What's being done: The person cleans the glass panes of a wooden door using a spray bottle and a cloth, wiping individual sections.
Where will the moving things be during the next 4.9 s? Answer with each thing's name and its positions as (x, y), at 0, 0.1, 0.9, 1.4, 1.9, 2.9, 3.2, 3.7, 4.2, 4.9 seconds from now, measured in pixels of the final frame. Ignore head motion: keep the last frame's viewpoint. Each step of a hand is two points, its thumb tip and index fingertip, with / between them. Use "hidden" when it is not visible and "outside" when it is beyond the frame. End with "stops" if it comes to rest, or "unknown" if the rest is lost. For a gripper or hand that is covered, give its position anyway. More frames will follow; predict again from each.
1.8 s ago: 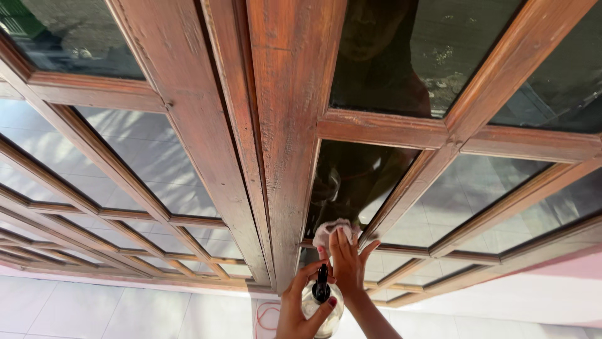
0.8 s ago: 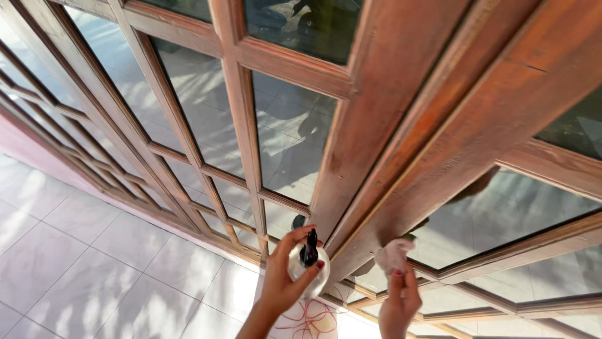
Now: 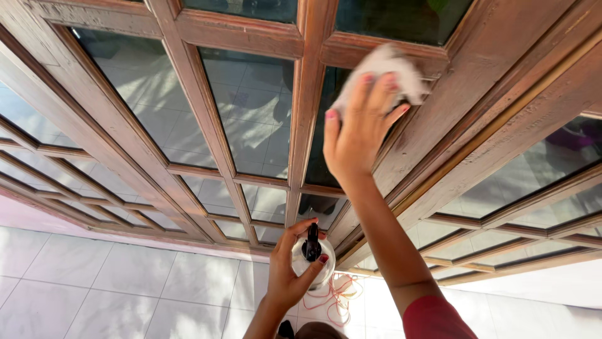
pale pink cloth: (384, 80) (342, 97) (394, 101) (339, 196) (353, 97) (364, 97) (378, 125) (346, 181) (331, 121) (358, 173)
clear spray bottle with black nozzle: (312, 258) (311, 260) (320, 255) (316, 249) (317, 247) (322, 248) (326, 248) (327, 247) (319, 250) (326, 254)
left hand: (325, 256)/(313, 222) (321, 258)/(311, 223) (334, 256)/(326, 220) (328, 248)/(320, 215) (329, 247)/(321, 213) (333, 248)/(325, 214) (338, 248)/(330, 216) (338, 248)/(331, 214) (331, 252)/(323, 217) (338, 255)/(331, 219)
right hand: (333, 108)/(367, 78) (309, 132)/(332, 102) (351, 124)/(386, 98) (323, 207)/(338, 190) (316, 114)/(342, 88) (333, 109)/(356, 85) (354, 146)/(371, 124) (332, 197)/(346, 178) (321, 138)/(323, 123) (336, 182)/(356, 166)

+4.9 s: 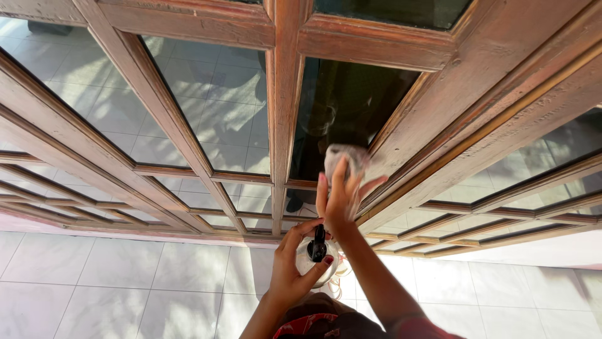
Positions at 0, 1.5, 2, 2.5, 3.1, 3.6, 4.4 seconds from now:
pale pink cloth: (346, 164) (378, 98) (325, 186) (320, 99) (350, 167) (321, 141) (233, 73)
clear spray bottle with black nozzle: (317, 258) (316, 259) (319, 254) (310, 248) (260, 227) (215, 220) (201, 248)
left hand: (330, 258)/(320, 220) (328, 258)/(319, 221) (331, 255)/(320, 217) (322, 248)/(310, 211) (272, 227)/(257, 190) (231, 222)/(220, 182) (217, 249)/(212, 209)
right hand: (323, 175)/(344, 156) (348, 122)/(367, 96) (318, 198)/(319, 191) (294, 126)/(318, 98) (327, 169)/(352, 154) (309, 151)/(314, 140) (205, 99)/(245, 67)

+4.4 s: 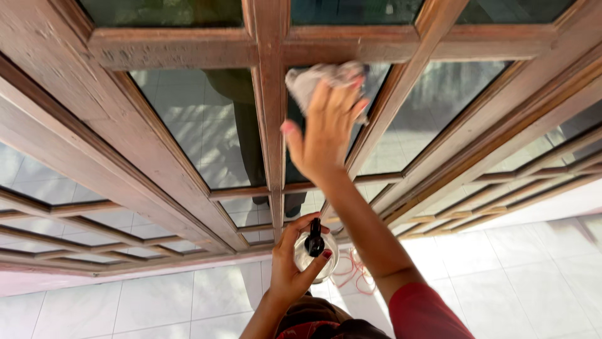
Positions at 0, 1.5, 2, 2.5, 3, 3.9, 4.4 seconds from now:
pale pink cloth: (326, 87) (331, 163) (307, 137) (332, 171) (307, 114) (338, 98) (343, 158)
clear spray bottle with black nozzle: (315, 253) (311, 228) (305, 233) (315, 234) (307, 238) (317, 236) (324, 236)
left hand: (328, 251)/(316, 215) (323, 228)/(312, 193) (317, 233)/(306, 197) (328, 235)/(317, 198) (319, 240)/(308, 202) (329, 238)/(320, 200) (337, 236)/(327, 198)
right hand: (298, 115)/(338, 80) (307, 173)/(330, 160) (276, 170)/(298, 133) (306, 180)/(330, 162) (271, 156)/(306, 111) (321, 115)/(342, 80) (326, 169)/(340, 155)

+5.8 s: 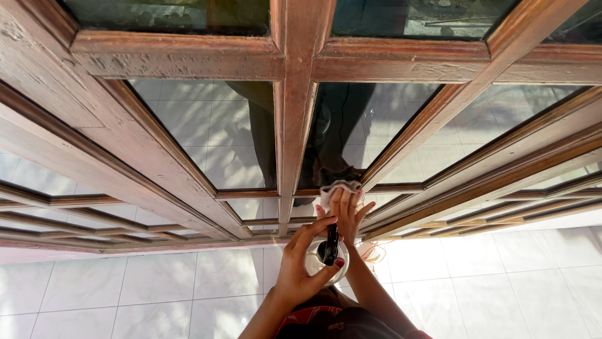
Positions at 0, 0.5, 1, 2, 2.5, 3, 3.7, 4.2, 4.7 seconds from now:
pale pink cloth: (340, 193) (394, 97) (310, 188) (327, 190) (321, 115) (303, 196) (255, 93) (251, 192) (275, 108)
clear spray bottle with black nozzle: (326, 259) (327, 260) (322, 259) (329, 254) (316, 262) (259, 248) (221, 271) (218, 261) (220, 256)
left hand: (342, 261)/(332, 219) (342, 263)/(333, 219) (338, 261)/(328, 218) (343, 255)/(330, 214) (328, 259)/(311, 220) (273, 244)/(253, 207) (235, 269)/(226, 230) (231, 259)/(222, 221) (234, 253)/(225, 215)
right hand: (316, 205)/(338, 186) (340, 130)/(406, 96) (300, 199)/(304, 182) (323, 202)/(327, 187) (306, 149)/(324, 117) (308, 213)/(306, 192) (220, 127)/(253, 87) (235, 208)/(246, 184) (239, 135)/(271, 100)

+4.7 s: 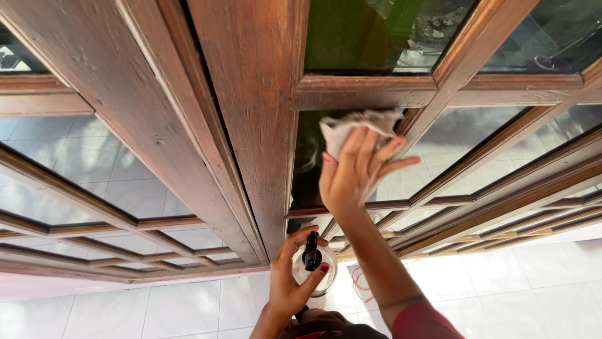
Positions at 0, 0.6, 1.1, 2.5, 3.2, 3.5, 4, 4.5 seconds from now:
pale pink cloth: (360, 130) (350, 181) (302, 166) (305, 216) (371, 154) (335, 214) (329, 213) (349, 170)
clear spray bottle with black nozzle: (313, 267) (314, 260) (322, 267) (317, 265) (324, 266) (324, 265) (326, 269) (315, 271)
left hand: (326, 264)/(314, 229) (325, 261)/(316, 225) (335, 270)/(328, 231) (330, 267)/(321, 229) (338, 268)/(330, 229) (337, 267)/(329, 228) (339, 273)/(334, 233) (329, 273)/(323, 234)
right hand: (326, 155)/(355, 124) (323, 195)/(344, 182) (289, 187)/(300, 165) (298, 226)/(299, 214) (344, 172)/(369, 150) (328, 227)/(331, 209) (330, 216)/(339, 211) (320, 182)/(349, 165)

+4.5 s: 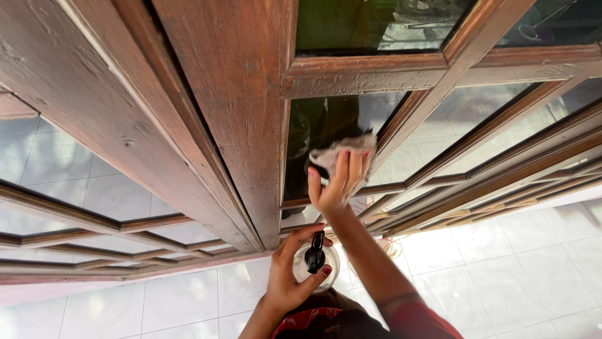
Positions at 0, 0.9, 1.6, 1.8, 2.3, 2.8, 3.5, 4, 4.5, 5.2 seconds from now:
pale pink cloth: (344, 155) (344, 122) (298, 197) (310, 153) (341, 167) (345, 156) (314, 202) (326, 123) (296, 205) (294, 205)
clear spray bottle with black nozzle: (315, 265) (317, 269) (318, 266) (318, 268) (319, 264) (318, 262) (317, 263) (319, 264) (311, 260) (159, 278)
left hand: (330, 265)/(320, 225) (332, 274)/(323, 230) (332, 271)/(321, 230) (332, 271)/(320, 229) (333, 266)/(322, 225) (332, 265)/(322, 224) (331, 265)/(320, 224) (333, 263)/(320, 223) (323, 257)/(304, 221) (173, 272)/(147, 239)
right hand: (314, 169)/(344, 150) (303, 166)/(344, 120) (274, 224)/(288, 195) (276, 183)/(297, 149) (310, 185)/(337, 163) (312, 178)/(343, 152) (307, 211)/(306, 196) (299, 147)/(318, 117) (299, 225)/(291, 206) (298, 222)/(300, 201)

